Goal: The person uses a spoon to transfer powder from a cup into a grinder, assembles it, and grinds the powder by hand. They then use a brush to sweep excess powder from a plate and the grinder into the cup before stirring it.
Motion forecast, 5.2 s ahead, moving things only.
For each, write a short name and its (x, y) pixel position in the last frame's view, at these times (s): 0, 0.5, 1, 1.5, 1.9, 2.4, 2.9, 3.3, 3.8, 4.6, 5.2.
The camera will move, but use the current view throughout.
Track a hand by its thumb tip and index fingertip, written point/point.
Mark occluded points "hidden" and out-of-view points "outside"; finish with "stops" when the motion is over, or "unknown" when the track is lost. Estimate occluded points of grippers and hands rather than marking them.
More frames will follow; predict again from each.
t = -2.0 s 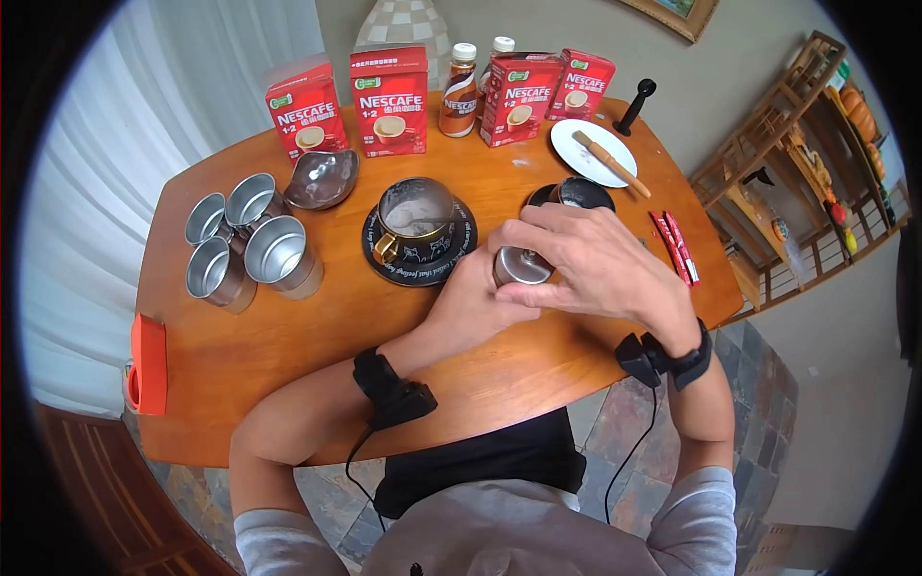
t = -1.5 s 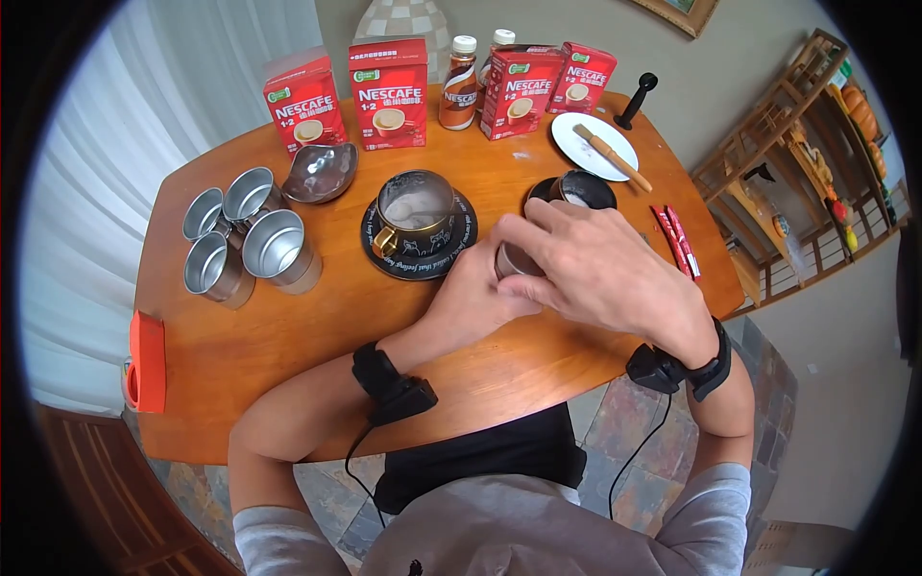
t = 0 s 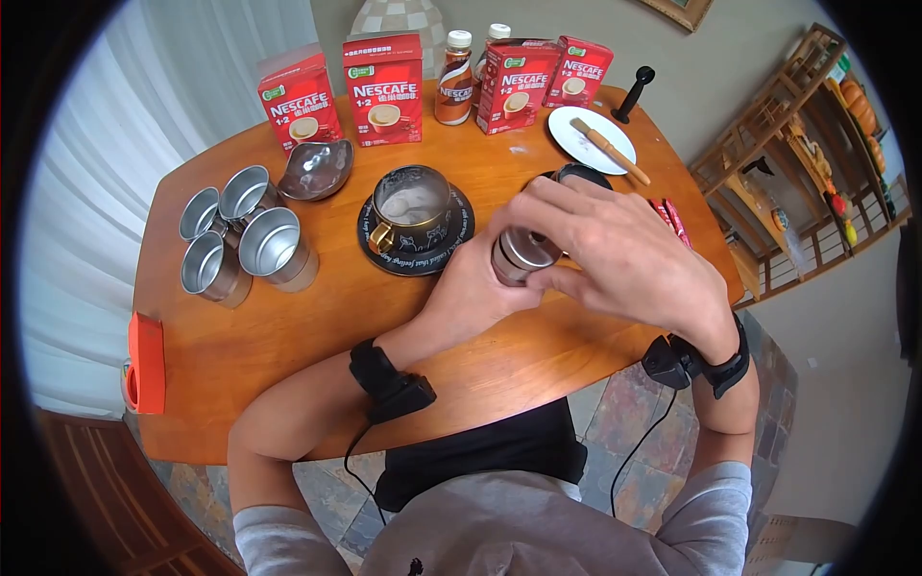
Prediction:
steel hand coffee grinder with brown grip: (519, 259) (517, 255) (508, 257) (502, 260) (519, 291) (522, 287) (522, 283) (525, 291) (523, 296) (590, 159) (560, 145)
round steel grinder lid: (532, 243) (659, 246) (631, 282) stops
left hand: (544, 286)/(534, 236) (543, 286)/(530, 252) (539, 289)/(528, 248) (537, 295)/(528, 247) (543, 304)/(546, 253) (537, 309)/(541, 255) (537, 304)/(543, 254) (539, 312)/(544, 264) (535, 306)/(546, 263) (592, 195)/(591, 152) (557, 153)/(577, 148)
right hand: (541, 276)/(517, 221) (631, 264)/(657, 228) (607, 290)/(648, 271) (623, 285)/(648, 275) (632, 284)/(646, 278) (634, 282)/(646, 278) (635, 280)/(646, 280) (635, 282)/(646, 280) stops

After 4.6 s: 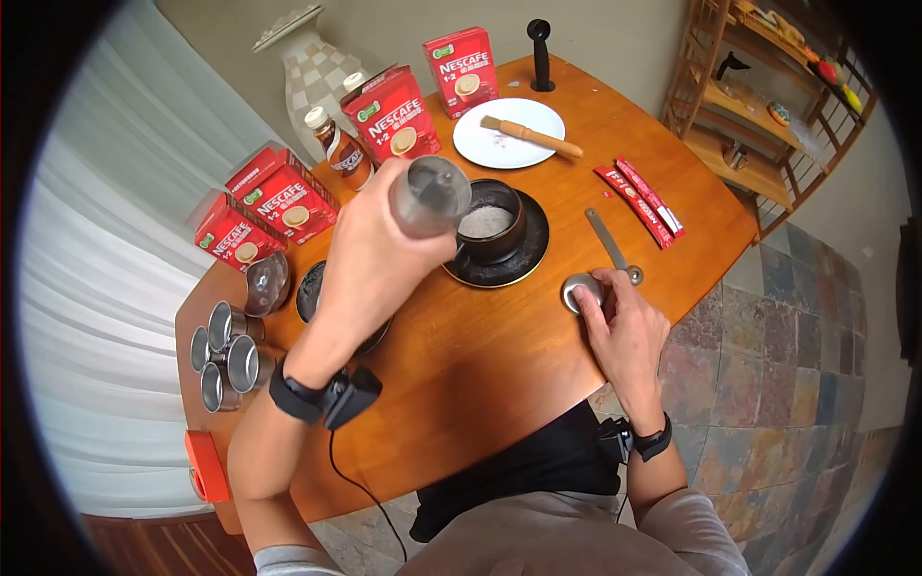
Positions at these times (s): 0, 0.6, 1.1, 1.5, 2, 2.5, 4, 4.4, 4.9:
steel hand coffee grinder with brown grip: (429, 199) (428, 180) (455, 182) stops
left hand: (447, 237)/(430, 188) (431, 189)/(447, 173) (457, 183)/(475, 163) (455, 180)/(478, 162) (453, 181)/(466, 167) (461, 183)/(477, 166) (455, 187)/(476, 168) (449, 187)/(470, 169) (458, 182)/(474, 169)
right hand: (580, 291)/(599, 280) (579, 296)/(598, 281) (578, 298)/(597, 279) (577, 298)/(598, 281) (578, 299)/(597, 281) (578, 299)/(596, 282) (578, 299)/(597, 281) (579, 299)/(597, 280) (543, 275)/(562, 225)

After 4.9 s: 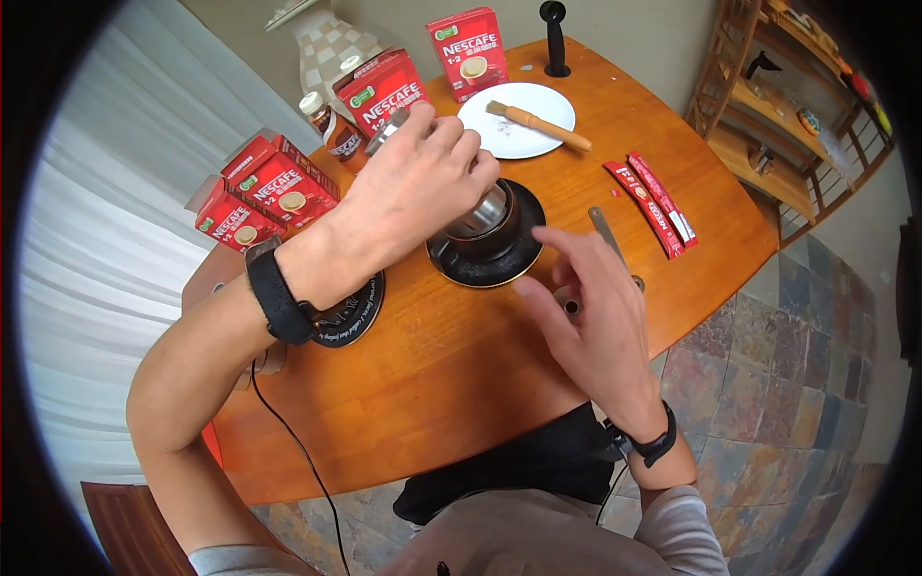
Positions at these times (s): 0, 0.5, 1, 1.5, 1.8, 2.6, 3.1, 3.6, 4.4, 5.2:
steel hand coffee grinder with brown grip: (439, 173) (433, 174) (428, 172) (433, 169) (436, 168) (441, 149) (438, 153) (463, 160) (400, 146) (386, 281)
left hand: (445, 175)/(461, 162) (452, 167)/(451, 157) (443, 164)/(442, 149) (445, 156)/(441, 142) (444, 152)/(447, 142) (466, 143)/(443, 112) (476, 151)/(457, 129) (493, 174)/(470, 139) (408, 124)/(412, 120) (353, 209)/(402, 205)
right hand: (526, 284)/(550, 231) (478, 240)/(554, 136) (465, 260)/(521, 156) (463, 223)/(482, 168) (450, 215)/(475, 164) (438, 209)/(456, 154) (412, 103)/outside (384, 189)/(375, 57) (471, 205)/(516, 116) (373, 315)/(335, 230)

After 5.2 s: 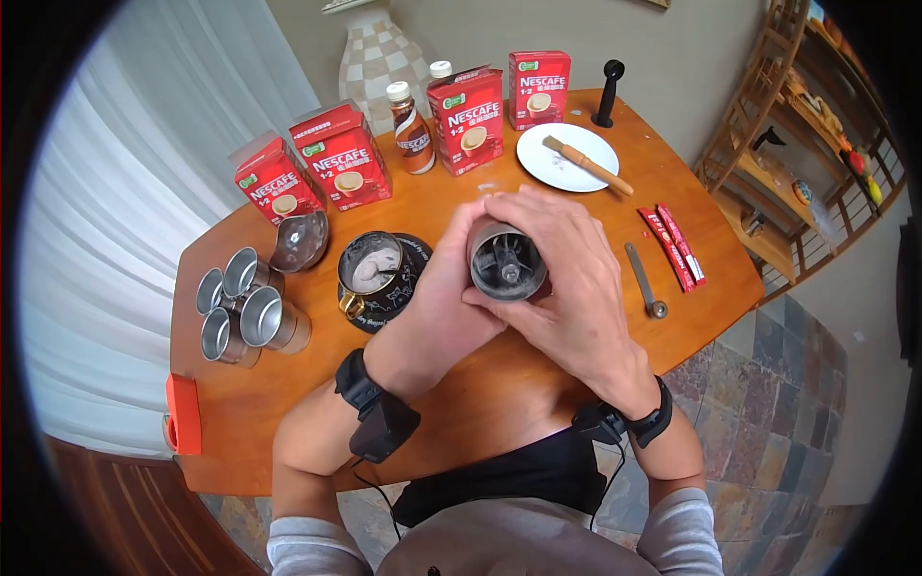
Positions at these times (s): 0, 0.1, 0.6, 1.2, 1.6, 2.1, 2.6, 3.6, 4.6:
steel hand coffee grinder with brown grip: (507, 264) (496, 278) (491, 328) (489, 341) (486, 362) (488, 364) (486, 363) (480, 366) (457, 306)
left hand: (478, 195)/(526, 203) (469, 215)/(516, 222) (471, 362)/(459, 336) (503, 376)/(496, 319) (497, 386)/(501, 327) (497, 385)/(499, 325) (496, 385)/(499, 325) (494, 386)/(500, 328) (471, 334)/(468, 283)
right hand: (482, 294)/(496, 205) (473, 308)/(482, 227) (464, 356)/(486, 303) (483, 379)/(514, 315) (482, 390)/(511, 329) (488, 381)/(508, 328) (483, 385)/(507, 329) (488, 382)/(506, 332) (493, 358)/(513, 313)

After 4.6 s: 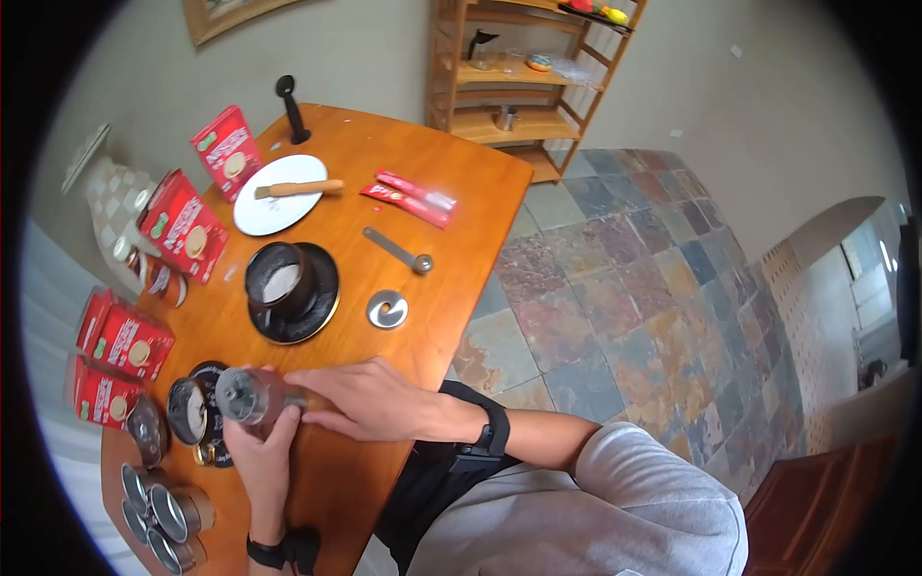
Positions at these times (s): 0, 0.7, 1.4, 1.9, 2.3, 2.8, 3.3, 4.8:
steel hand coffee grinder with brown grip: (256, 397) (252, 399) (257, 395) (258, 398) (256, 383) (214, 344) (201, 321) (201, 321)
left hand: (287, 410)/(254, 371) (297, 407)/(260, 375) (301, 410)/(259, 380) (300, 411)/(259, 378) (297, 397)/(254, 382) (240, 357)/(231, 360) (251, 352)/(235, 353) (299, 362)/(298, 348)
right hand: (309, 418)/(294, 371) (315, 388)/(325, 385) (318, 383)/(349, 390) (316, 383)/(322, 377) (315, 388)/(319, 380) stops

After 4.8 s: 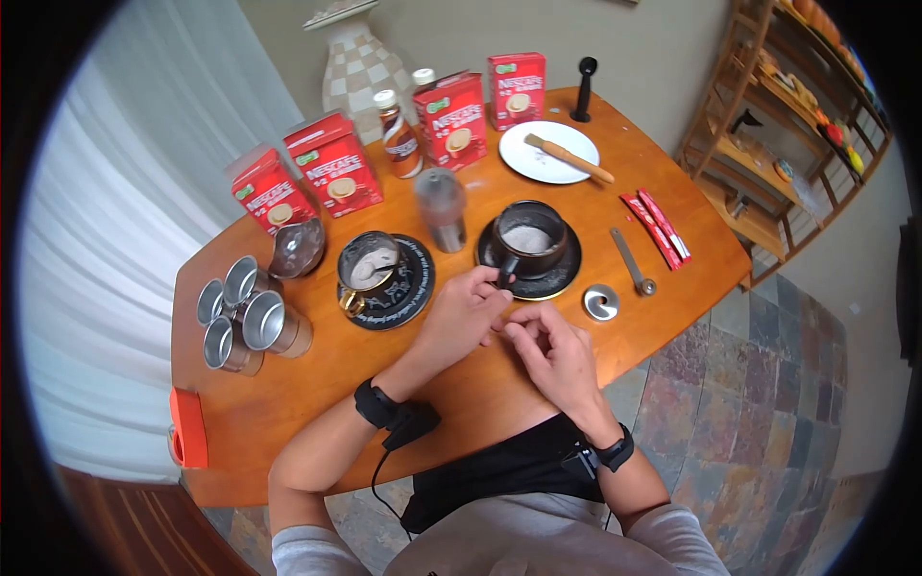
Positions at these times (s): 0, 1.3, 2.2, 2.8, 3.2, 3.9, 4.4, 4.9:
small dark spoon: (385, 269) (381, 247) hidden hidden (386, 263) (393, 263) stops
black patterned cup with gold handle: (372, 269) (372, 269) (373, 268) (377, 290) stops
left hand: (508, 294)/(508, 282) (486, 321)/(491, 312) (349, 298)/(362, 317) (364, 320)/(370, 344) stops
right hand: (511, 329)/(516, 320) (377, 243)/(381, 235) (391, 254)/(401, 249) (377, 283)/(376, 276) (390, 260)/(391, 256) (383, 282)/(376, 276) (385, 272)/(383, 266) (378, 274)/(378, 269)

